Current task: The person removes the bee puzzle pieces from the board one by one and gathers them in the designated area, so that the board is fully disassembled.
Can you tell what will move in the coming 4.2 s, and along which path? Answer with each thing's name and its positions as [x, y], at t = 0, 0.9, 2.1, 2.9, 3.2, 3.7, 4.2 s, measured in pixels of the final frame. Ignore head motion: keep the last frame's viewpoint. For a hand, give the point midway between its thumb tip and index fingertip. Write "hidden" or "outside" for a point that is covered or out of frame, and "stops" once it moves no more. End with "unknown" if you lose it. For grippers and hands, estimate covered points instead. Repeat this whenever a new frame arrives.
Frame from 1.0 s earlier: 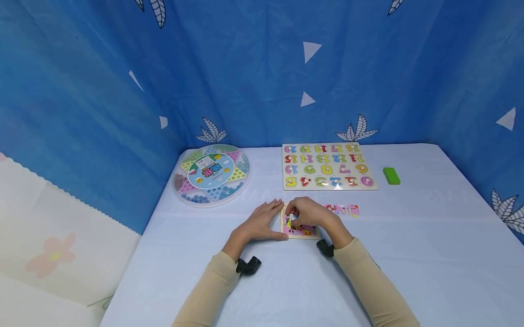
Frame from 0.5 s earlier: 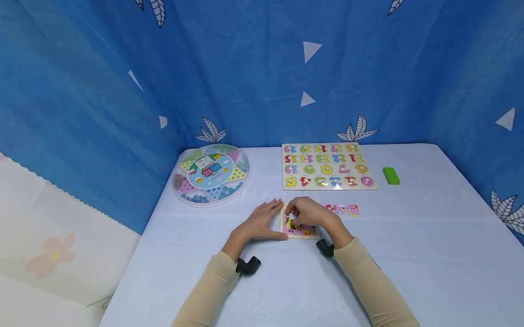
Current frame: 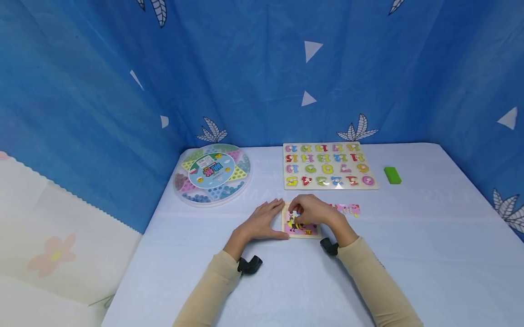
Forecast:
jigsaw piece with bee wing and stripe: [294, 214] [313, 215] [330, 220] [330, 220] [330, 220] [330, 220] hidden
right hand: [292, 220] [312, 220] [332, 223] [331, 224] [331, 224] [331, 223] [323, 221]

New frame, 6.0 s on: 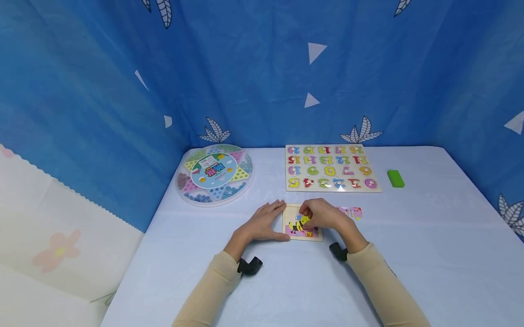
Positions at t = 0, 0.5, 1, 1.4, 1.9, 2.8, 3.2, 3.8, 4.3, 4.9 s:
jigsaw piece with blue wing and yellow body: [300, 222] [301, 222] [301, 221] [303, 219] [312, 221] [331, 222] [341, 222] stops
right hand: [301, 223] [302, 223] [302, 222] [305, 222] [314, 223] [334, 224] [344, 224] [348, 227] stops

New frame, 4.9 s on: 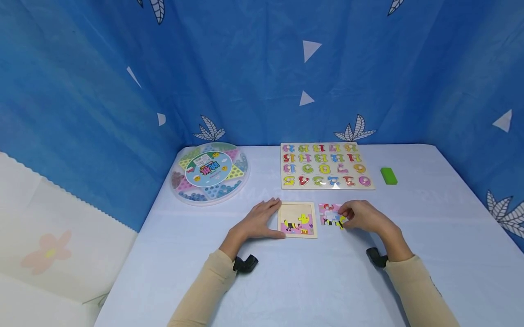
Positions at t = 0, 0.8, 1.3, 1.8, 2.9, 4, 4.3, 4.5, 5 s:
jigsaw piece with yellow bee face: [307, 219] [307, 219] [307, 219] [306, 219] [307, 218] [312, 217] [321, 217] [327, 218] [337, 220]
right hand: [342, 224] [335, 223] [317, 222] [305, 223] [306, 222] [314, 220] [322, 220] [328, 220] [340, 224]

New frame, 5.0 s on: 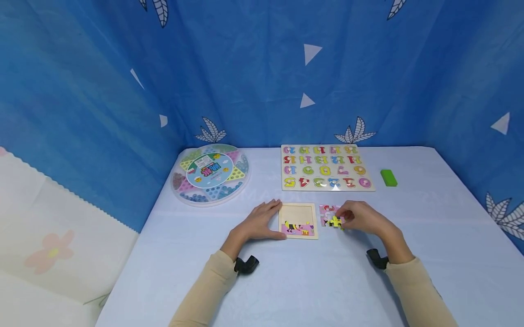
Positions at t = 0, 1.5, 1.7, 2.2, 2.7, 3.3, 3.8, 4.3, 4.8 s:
jigsaw piece with yellow bee face: [337, 222] [354, 223] [354, 223] [354, 222] [353, 222] hidden hidden hidden [353, 222]
right hand: [340, 225] [356, 228] [356, 228] [355, 227] [352, 224] [338, 222] [323, 221] [305, 224] [294, 228]

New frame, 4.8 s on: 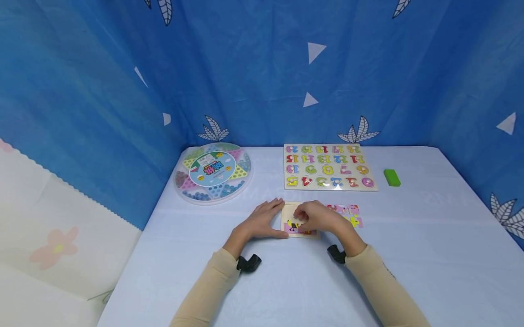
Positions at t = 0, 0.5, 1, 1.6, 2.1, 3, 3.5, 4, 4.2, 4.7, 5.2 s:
pink corner jigsaw piece with bee tail: [289, 227] [290, 227] [290, 226] [290, 227] [290, 227] [291, 227] [298, 226] [308, 227] [315, 229] [327, 231] [331, 233]
right hand: [296, 227] [290, 230] [290, 230] [290, 230] [290, 231] [292, 231] [300, 230] [309, 232] [316, 233] [328, 235] [332, 237]

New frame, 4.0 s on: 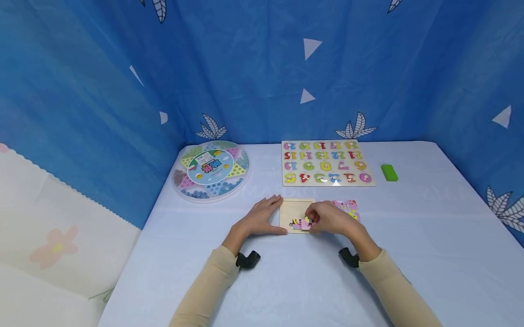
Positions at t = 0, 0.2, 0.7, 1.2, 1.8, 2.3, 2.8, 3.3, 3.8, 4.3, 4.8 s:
pink corner jigsaw piece with bee tail: [306, 223] [313, 225] [325, 226] [330, 228] [329, 227] [329, 227] [329, 228] hidden hidden hidden hidden
right hand: [308, 228] [315, 229] [326, 231] [331, 232] [330, 232] [330, 232] [325, 229] [308, 228] [300, 225] stops

